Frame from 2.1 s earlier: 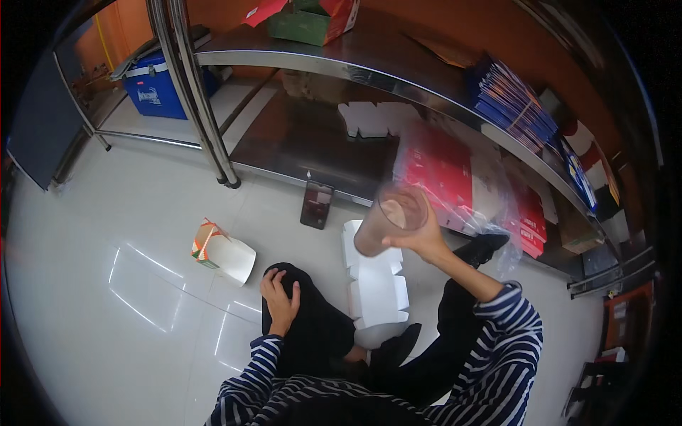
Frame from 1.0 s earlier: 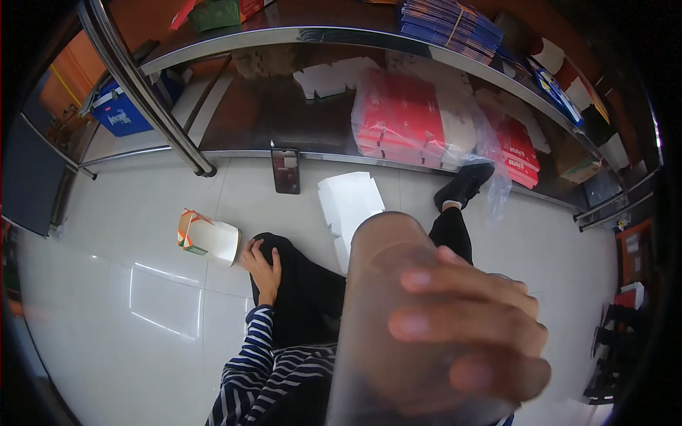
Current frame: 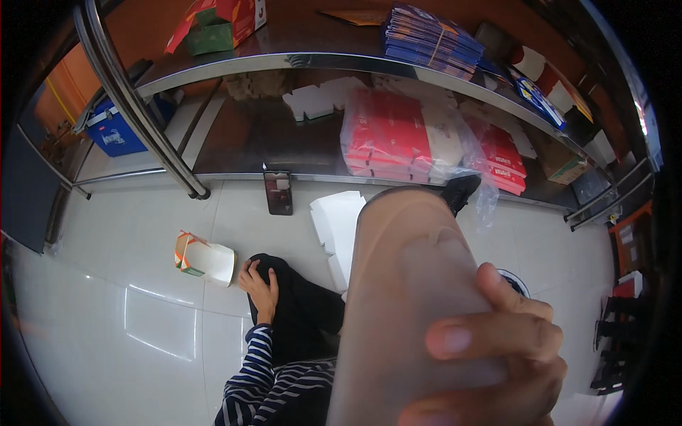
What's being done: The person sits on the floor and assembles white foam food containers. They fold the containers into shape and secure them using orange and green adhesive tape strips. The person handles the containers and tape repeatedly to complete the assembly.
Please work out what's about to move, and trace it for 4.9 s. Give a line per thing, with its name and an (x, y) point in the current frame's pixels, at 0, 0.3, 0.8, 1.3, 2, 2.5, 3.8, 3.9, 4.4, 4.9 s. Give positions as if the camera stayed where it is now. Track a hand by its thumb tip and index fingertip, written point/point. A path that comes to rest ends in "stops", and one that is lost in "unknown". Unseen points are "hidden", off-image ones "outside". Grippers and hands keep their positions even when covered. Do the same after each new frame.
translucent plastic drinking cup: (409, 311) (410, 309) (416, 304) (439, 304) (457, 299) (464, 300) (461, 305) (469, 306) (459, 313) (463, 264)
right hand: (380, 383)/(435, 362) (372, 384)/(435, 355) (391, 373)/(466, 320) (410, 369)/(483, 323) (433, 373)/(498, 338) (439, 374)/(500, 341) (450, 375)/(487, 355) (455, 376)/(492, 358) (434, 388)/(470, 372) (447, 320)/(445, 204)

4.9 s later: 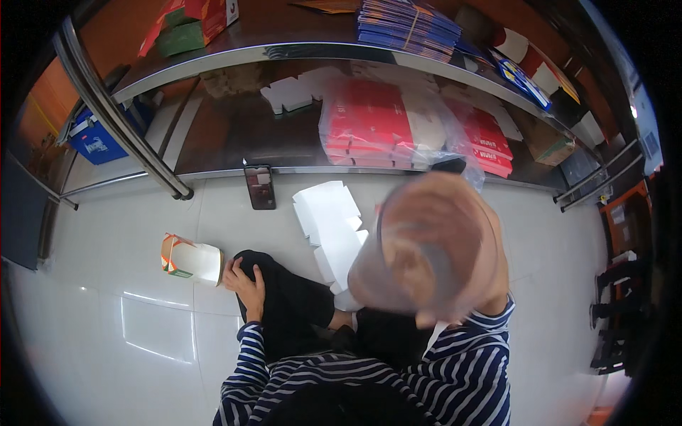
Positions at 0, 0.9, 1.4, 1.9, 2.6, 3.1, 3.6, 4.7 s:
translucent plastic drinking cup: (424, 250) (351, 192) (335, 216) (296, 137) (295, 120) stops
right hand: (420, 310)/(410, 188) (393, 220)/(389, 128) (409, 232)/(404, 129) (297, 144)/(319, 110) (290, 126)/(319, 107) (355, 182)/(352, 162) (368, 207)/(360, 194) (352, 239)/(348, 229)

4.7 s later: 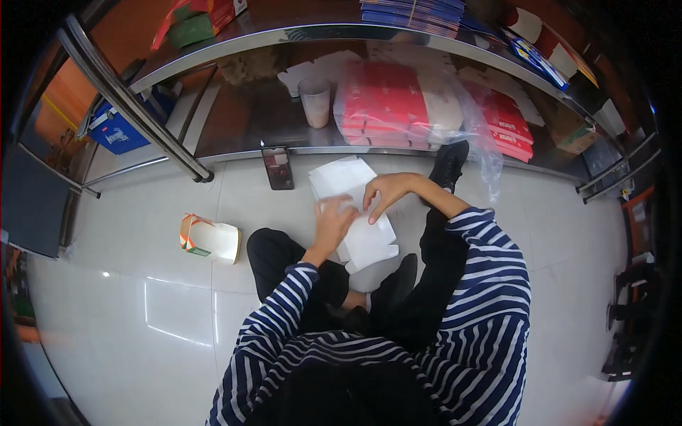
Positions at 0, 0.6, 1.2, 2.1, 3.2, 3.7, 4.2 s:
orange, yellow and green paper food box with white inside: (356, 217) (413, 163) (344, 202) (350, 239) (352, 220) (347, 222) (368, 242)
left hand: (354, 222)/(355, 215) (315, 209)/(303, 195) (345, 186)/(336, 181) (355, 241)/(351, 238) (378, 250)/(375, 244) (378, 253)/(377, 246) (377, 255)/(361, 226)
right hand: (372, 217)/(368, 207) (455, 134)/(457, 128) (380, 149)/(376, 140) (378, 217)/(371, 217) (390, 236)/(394, 235) (388, 250)/(390, 243) (392, 241)/(388, 238)

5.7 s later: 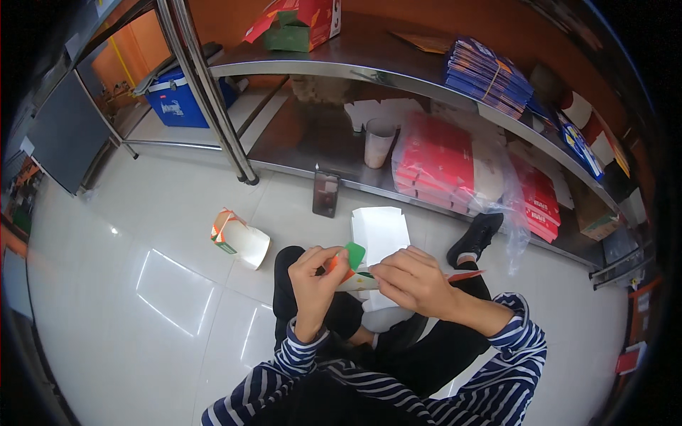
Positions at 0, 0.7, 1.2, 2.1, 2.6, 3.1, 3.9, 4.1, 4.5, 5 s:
orange, yellow and green paper food box with white inside: (368, 275) (387, 235) (382, 237) (398, 239) (390, 238) (390, 263) (397, 252) (397, 253) (391, 257) (383, 257)
left hand: (345, 256)/(343, 253) (363, 290)/(374, 264) (369, 299)/(376, 279) (313, 256)/(326, 250) (361, 253)/(354, 227) (389, 251)/(385, 243) (393, 263)/(390, 259) (397, 266)/(394, 263) (386, 268)/(379, 248) (379, 264)/(375, 256)
right hand: (382, 285)/(379, 273) (389, 281)/(386, 275) (387, 289)/(379, 285) (454, 202)/(478, 172) (429, 222)/(431, 215) (418, 228)/(418, 219) (406, 270)/(402, 253) (405, 269)/(404, 253) (420, 248)/(423, 241) (411, 253)/(413, 245)

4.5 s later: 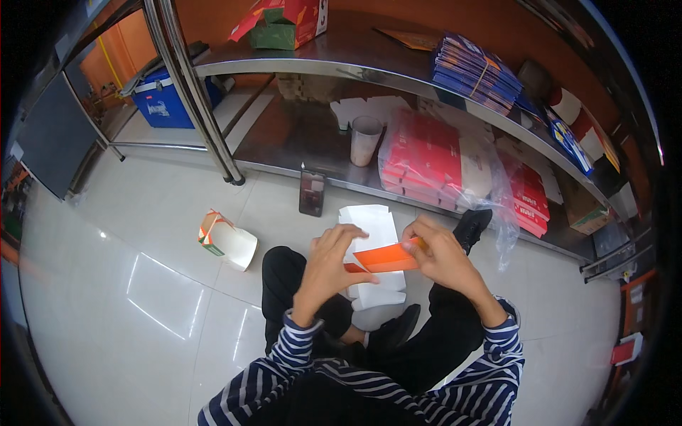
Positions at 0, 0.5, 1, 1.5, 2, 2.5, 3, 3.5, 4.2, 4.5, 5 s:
orange, yellow and green paper food box with white inside: (378, 257) (370, 256) (368, 244) (371, 243) (372, 245) (374, 236) (373, 234) (377, 252) (372, 222) (379, 223) (390, 216)
left hand: (374, 267)/(365, 247) (366, 264)/(362, 255) (373, 270)/(378, 265) (372, 267)/(380, 267) (377, 274)/(383, 271) (359, 270)/(357, 261) (339, 244)/(326, 206) (362, 236)/(360, 226) (374, 251)/(377, 236) (379, 264)/(378, 241) (378, 269)/(382, 248)
right hand: (408, 247)/(410, 240) (398, 251)/(400, 244) (393, 274)/(388, 271) (394, 272)/(389, 267) (394, 266)/(390, 250) (403, 228)/(419, 189) (403, 231)/(397, 223) (392, 246)/(395, 236) (394, 250)/(392, 242) (392, 253)/(395, 247) (396, 253)/(399, 253)

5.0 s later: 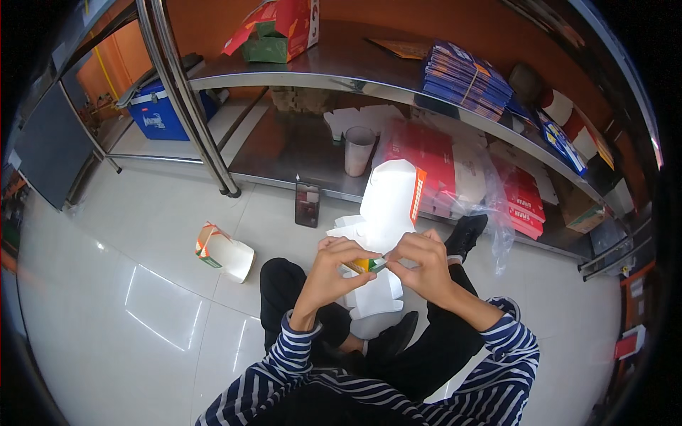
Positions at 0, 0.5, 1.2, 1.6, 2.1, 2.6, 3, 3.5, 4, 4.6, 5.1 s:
orange, yellow and green paper food box with white inside: (384, 226) (396, 237) (373, 233) (390, 242) (397, 250) (400, 252) (398, 248) (389, 241) (372, 248) (387, 254) (401, 280)
left hand: (374, 278)/(377, 257) (375, 271)/(373, 258) (341, 259)/(344, 252) (367, 268)/(368, 258) (380, 282)/(379, 277) (379, 288)/(376, 282) (376, 283)/(375, 279) (376, 284)/(367, 250) (344, 274)/(340, 237) (353, 288)/(357, 277) (364, 262)/(359, 240)
right hand: (391, 262)/(394, 261) (383, 264)/(385, 256) (394, 246)/(388, 227) (394, 256)/(395, 247) (393, 272)/(396, 267) (393, 275)/(396, 273) (391, 278)/(390, 270) (386, 281)/(384, 271) (419, 266)/(416, 256) (431, 210)/(412, 215) (404, 230)/(405, 227)

